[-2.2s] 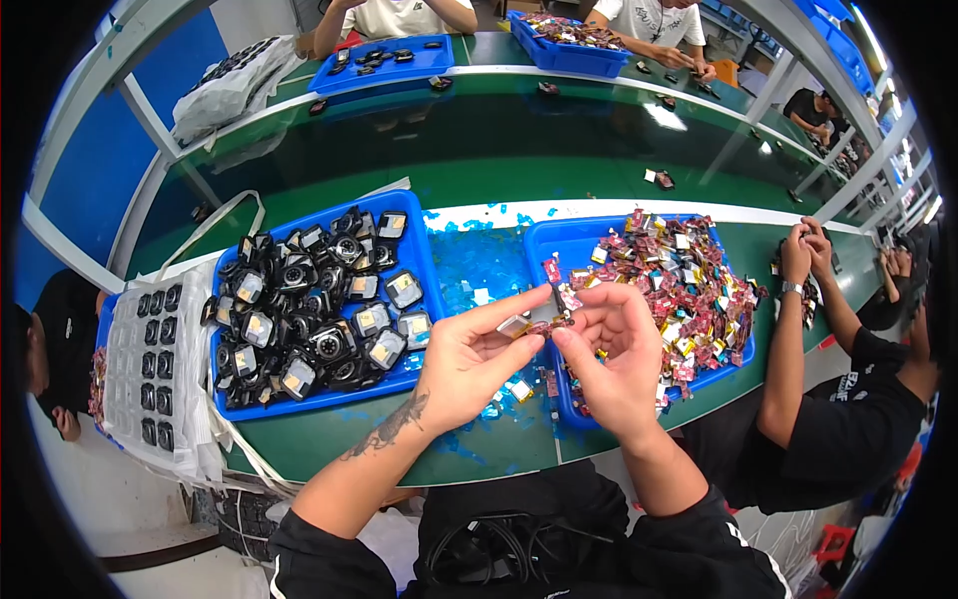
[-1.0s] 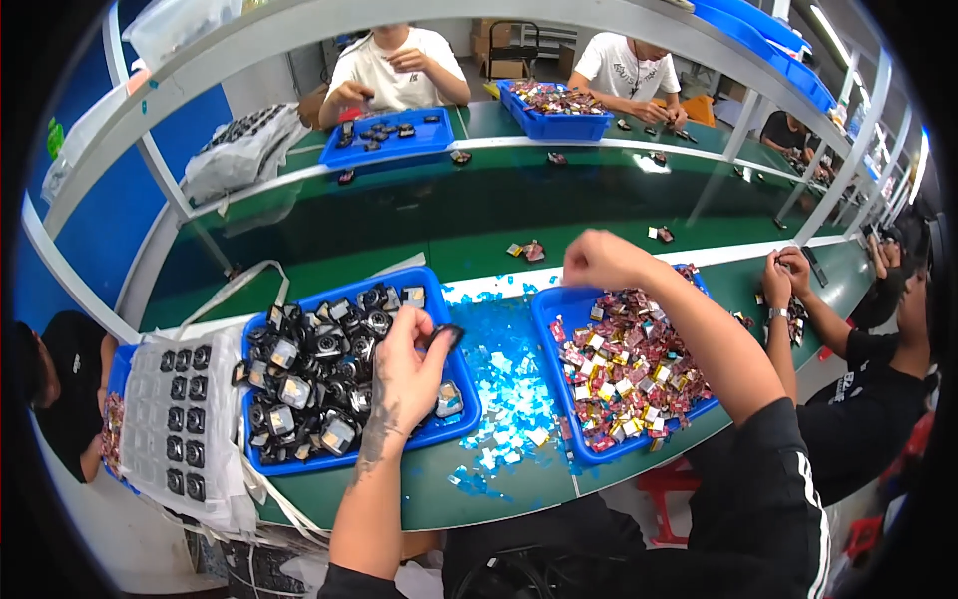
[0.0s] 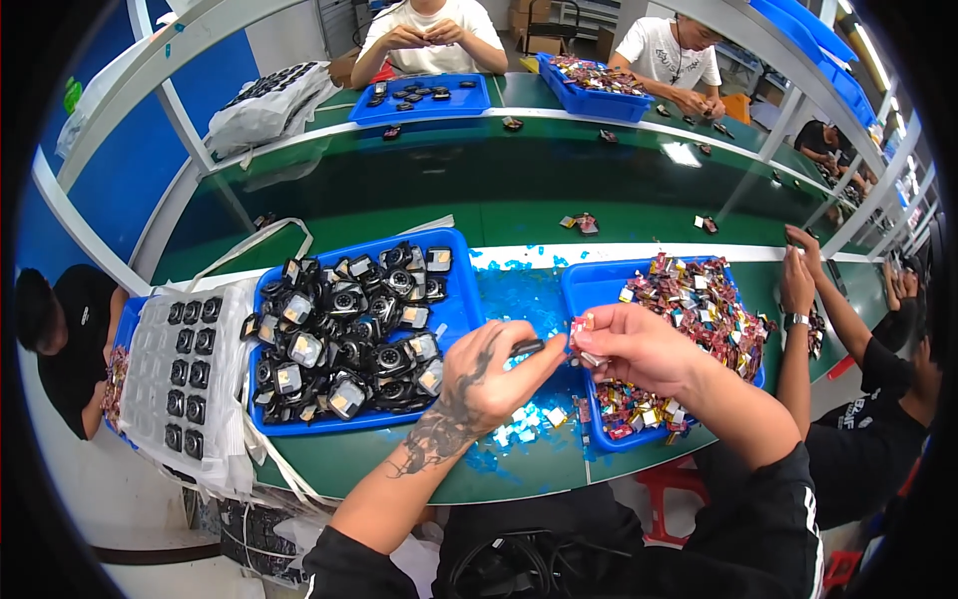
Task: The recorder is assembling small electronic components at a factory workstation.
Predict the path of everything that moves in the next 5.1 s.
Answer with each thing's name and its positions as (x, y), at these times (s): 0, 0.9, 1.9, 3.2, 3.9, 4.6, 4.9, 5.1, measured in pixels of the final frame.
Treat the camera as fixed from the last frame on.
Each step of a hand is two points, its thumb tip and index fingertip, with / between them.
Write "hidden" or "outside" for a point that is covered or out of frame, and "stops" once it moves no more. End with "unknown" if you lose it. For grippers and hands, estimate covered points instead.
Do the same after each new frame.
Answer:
black square watch casing: (525, 347) (509, 326) (511, 344) (553, 321) (546, 320) (560, 340) (565, 334) (564, 333)
red circuit board with battery: (584, 338) hidden (555, 326) (564, 346) (559, 350) (580, 355) (575, 344) (576, 340)
left hand: (548, 357)/(563, 338) (575, 350)/(569, 335) (554, 340)/(554, 335) (557, 355)/(561, 303) (547, 341)/(552, 296) (567, 363)/(575, 354) (568, 366)/(577, 328) (565, 361)/(577, 325)
right hand: (579, 333)/(579, 344) (594, 331)/(596, 328) (580, 336)/(567, 316) (566, 340)/(565, 331) (596, 336)/(600, 317) (591, 355)/(594, 338) (582, 348)/(595, 324) (582, 348)/(598, 322)

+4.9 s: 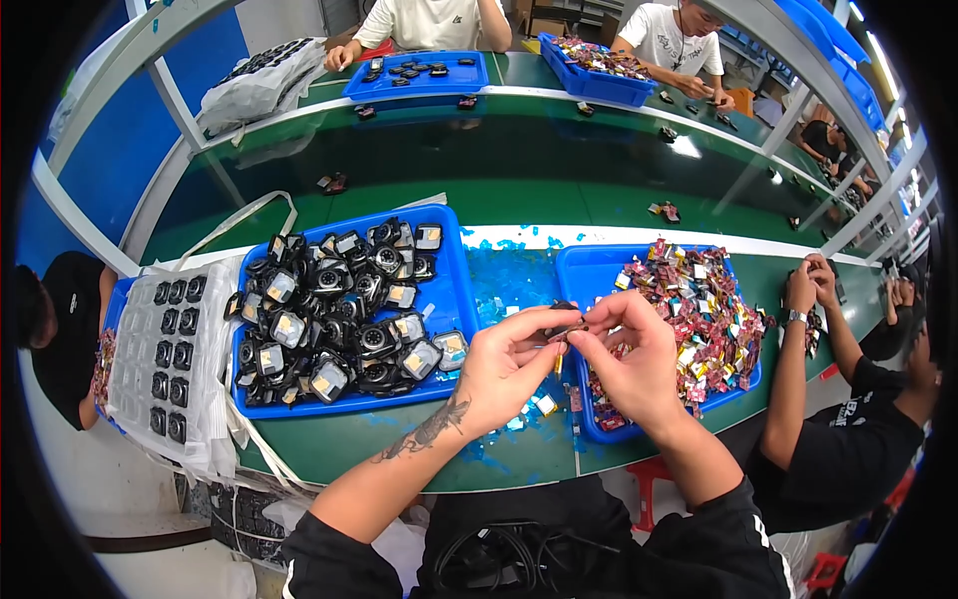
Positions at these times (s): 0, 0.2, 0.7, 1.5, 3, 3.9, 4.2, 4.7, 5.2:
black square watch casing: (560, 319) (559, 318) (562, 322) (568, 239) (640, 204) stops
red circuit board with battery: (570, 331) (572, 326) (575, 324) (567, 246) (637, 202) stops
black square watch casing: hidden hidden hidden hidden (480, 294) (512, 320) (511, 317) (516, 326) (515, 314)
red circuit board with battery: hidden hidden hidden hidden (668, 254) (561, 347) (557, 342) (560, 351) (575, 315)
left hand: (562, 353)/(573, 313) (559, 347)/(572, 310) (557, 347)/(570, 306) (472, 309)/(465, 262) (486, 293)/(479, 277) (548, 358)/(544, 342) (545, 356)/(538, 343) (544, 358)/(542, 344) (529, 335)/(534, 304)
right hand: (576, 335)/(592, 310) (577, 335)/(595, 308) (571, 332)/(583, 294) (570, 249)/(572, 211) (674, 246)/(675, 239) (568, 336)/(563, 339) (567, 334)/(564, 339) (561, 330)/(556, 326) (575, 321)/(576, 305)

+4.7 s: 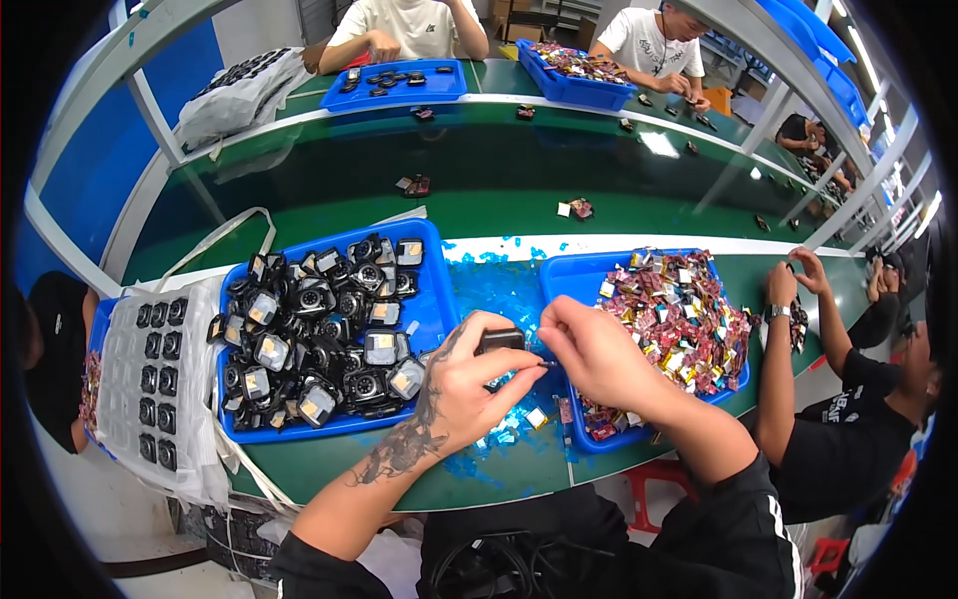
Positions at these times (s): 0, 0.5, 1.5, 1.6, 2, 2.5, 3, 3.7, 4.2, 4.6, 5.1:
black square watch casing: (503, 341) (502, 329) (475, 358) (472, 340) (518, 364) (489, 341) (528, 346) (544, 331) (548, 333) (553, 335) (554, 337)
red circuit board with battery: (548, 364) (564, 328) (563, 361) (563, 372) (557, 361) (633, 337) (555, 365) (553, 356) (554, 360) (556, 365) (557, 367)
left hand: (532, 372)/(530, 359) (516, 350)/(520, 319) (511, 354)/(510, 345) (506, 346)/(508, 331) (568, 405)/(562, 375) (522, 372)/(516, 362) (505, 355)/(510, 313) (526, 350)/(524, 319) (525, 355)/(534, 323) (528, 357)/(538, 322) (530, 363)/(541, 328)
right hand: (547, 343)/(542, 338) (562, 335)/(563, 318) (579, 340)/(574, 333) (567, 340)/(562, 335) (551, 331)/(543, 332) (632, 323)/(629, 321) (527, 372)/(527, 361) (550, 347)/(549, 335) (551, 359)/(560, 347) (550, 356)/(555, 350) (553, 356)/(563, 353)

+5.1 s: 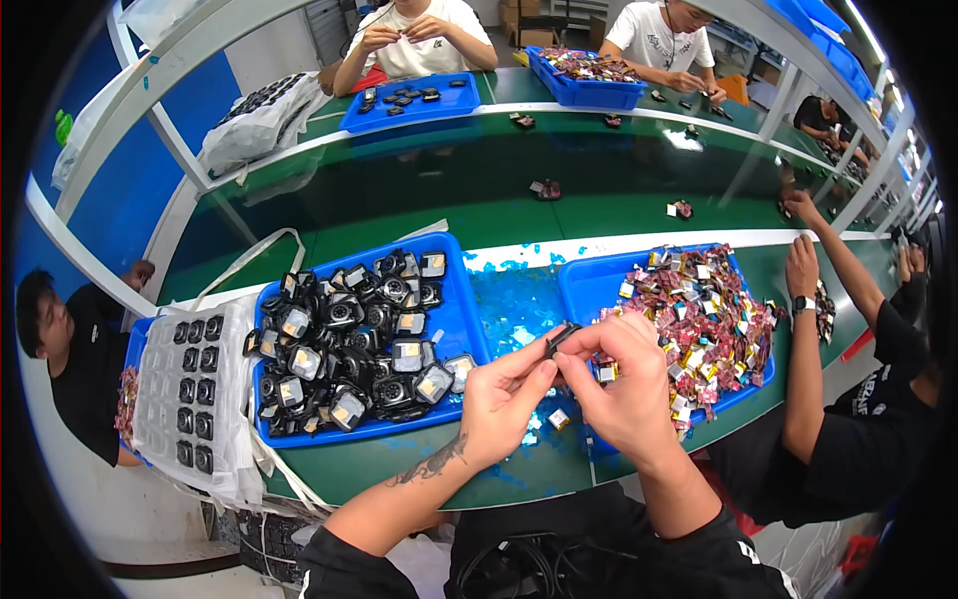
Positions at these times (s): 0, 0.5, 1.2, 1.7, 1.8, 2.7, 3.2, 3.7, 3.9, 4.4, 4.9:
black square watch casing: (561, 338) (540, 322) (554, 359) (564, 353) (564, 353) (566, 218) (615, 215) stops
red circuit board with battery: (564, 367) (559, 357) (578, 376) (580, 366) (580, 365) (565, 213) (614, 212) stops
black square watch casing: hidden hidden hidden hidden hidden hidden (500, 313) (501, 338) (503, 332) (516, 338) (527, 347)
red circuit board with battery: hidden hidden hidden hidden hidden hidden hidden hidden hidden (681, 302) (562, 390)
left hand: (548, 364)/(558, 331) (523, 343)/(524, 302) (558, 382)/(562, 370) (560, 381)/(569, 343) (559, 381)/(569, 343) (420, 314)/(424, 289) (505, 342)/(509, 333) (496, 333)/(509, 327) (498, 324)/(513, 316) (551, 366)/(557, 332) (563, 372)/(568, 368)
right hand: (568, 357)/(578, 354) (579, 371)/(584, 343) (589, 369)/(591, 361) (579, 372)/(595, 335) (579, 373)/(595, 332) (569, 218)/(590, 215) (511, 300)/(497, 302) (538, 353)/(532, 341) (649, 291)/(662, 273) (685, 299)/(684, 294) (574, 386)/(575, 374)

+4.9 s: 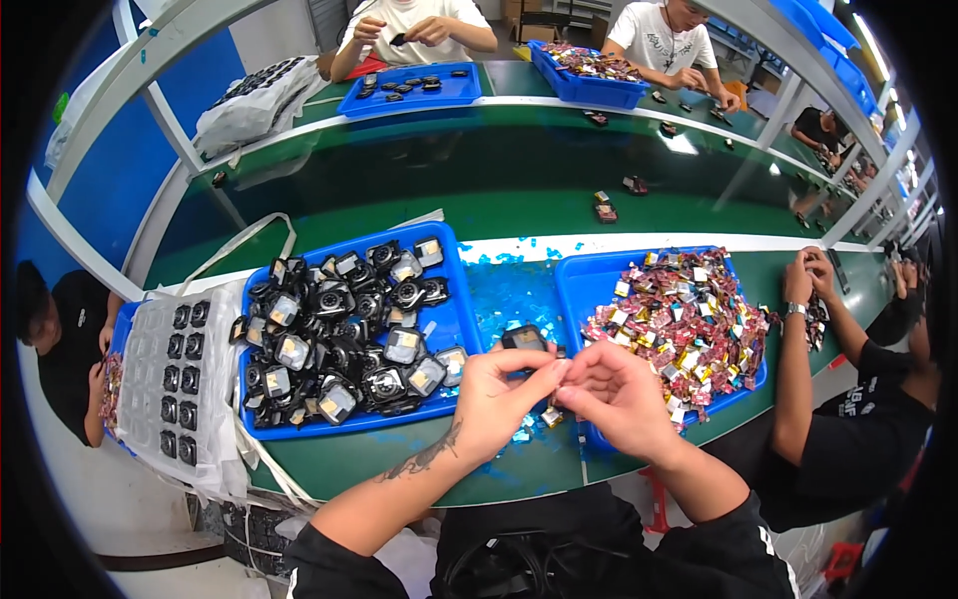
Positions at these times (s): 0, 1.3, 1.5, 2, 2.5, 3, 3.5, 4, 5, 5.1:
black square watch casing: (524, 341) (509, 326) (525, 337) (547, 330) (560, 334) (552, 330) (551, 353) (555, 360) (537, 207) (552, 199)
red circuit board with battery: (558, 386) (571, 376) (551, 379) (556, 367) (569, 365) (565, 366) (575, 380) (573, 365) (534, 214) (548, 206)
left hand: (560, 368)/(565, 364) (522, 343)/(512, 284) (534, 355)/(524, 292) (545, 362)/(543, 304) (542, 364)/(543, 309) (535, 355)/(529, 298) (545, 378)/(562, 356) (557, 375)/(567, 343) (426, 315)/(413, 274) (426, 315)/(415, 276)
right hand: (572, 383)/(572, 371) (577, 340)/(573, 331) (555, 346)/(555, 332) (555, 345)/(556, 340) (555, 350)/(563, 346) (571, 355)/(583, 348) (585, 372)/(582, 360) (572, 368)/(587, 340) (551, 215)/(559, 185) (550, 215)/(560, 187)

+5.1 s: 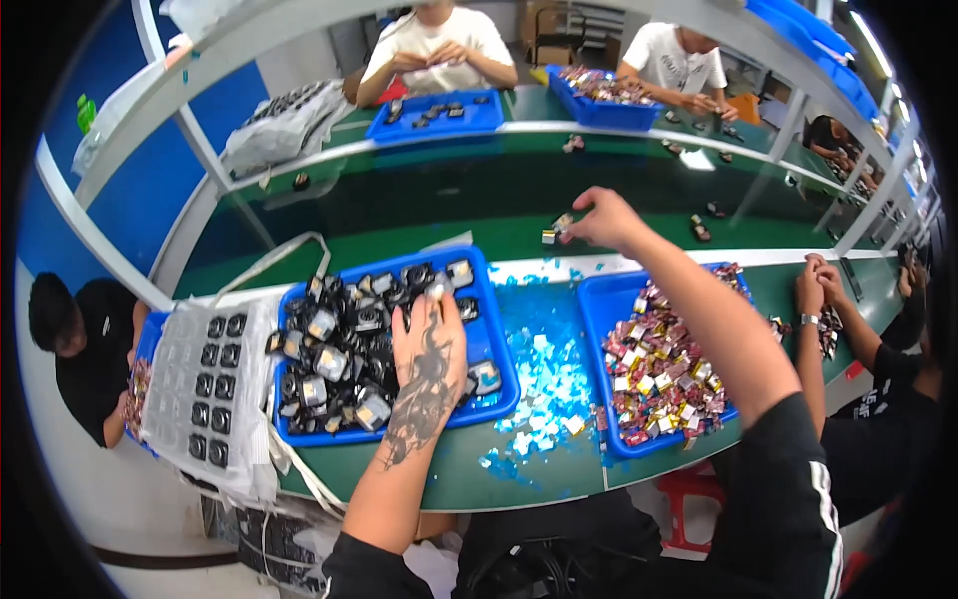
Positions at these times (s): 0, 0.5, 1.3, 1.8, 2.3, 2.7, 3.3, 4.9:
black square watch casing: (564, 226) (593, 238) stops
red circuit board with battery: (561, 232) (590, 236) stops
black square watch casing: (436, 288) (463, 312) (516, 332) (543, 354) (551, 355) (543, 347) (550, 351) (583, 363)
red circuit board with battery: hidden hidden (671, 302) (583, 380) (585, 384) (576, 361) (605, 370) (610, 376)
left hand: (452, 335)/(442, 298) (458, 314)/(461, 300) (536, 360)/(550, 334) (579, 396)/(578, 379) (580, 394)/(577, 380) (574, 374)/(576, 375) (560, 365)/(577, 341) (568, 390)/(575, 340)
right hand: (565, 240)/(574, 213) (615, 238)/(624, 237) (666, 282)/(658, 283) (583, 367)/(576, 350) (582, 375)/(586, 364) (597, 365)/(592, 351) (606, 375)/(609, 360) (586, 367)/(605, 358)

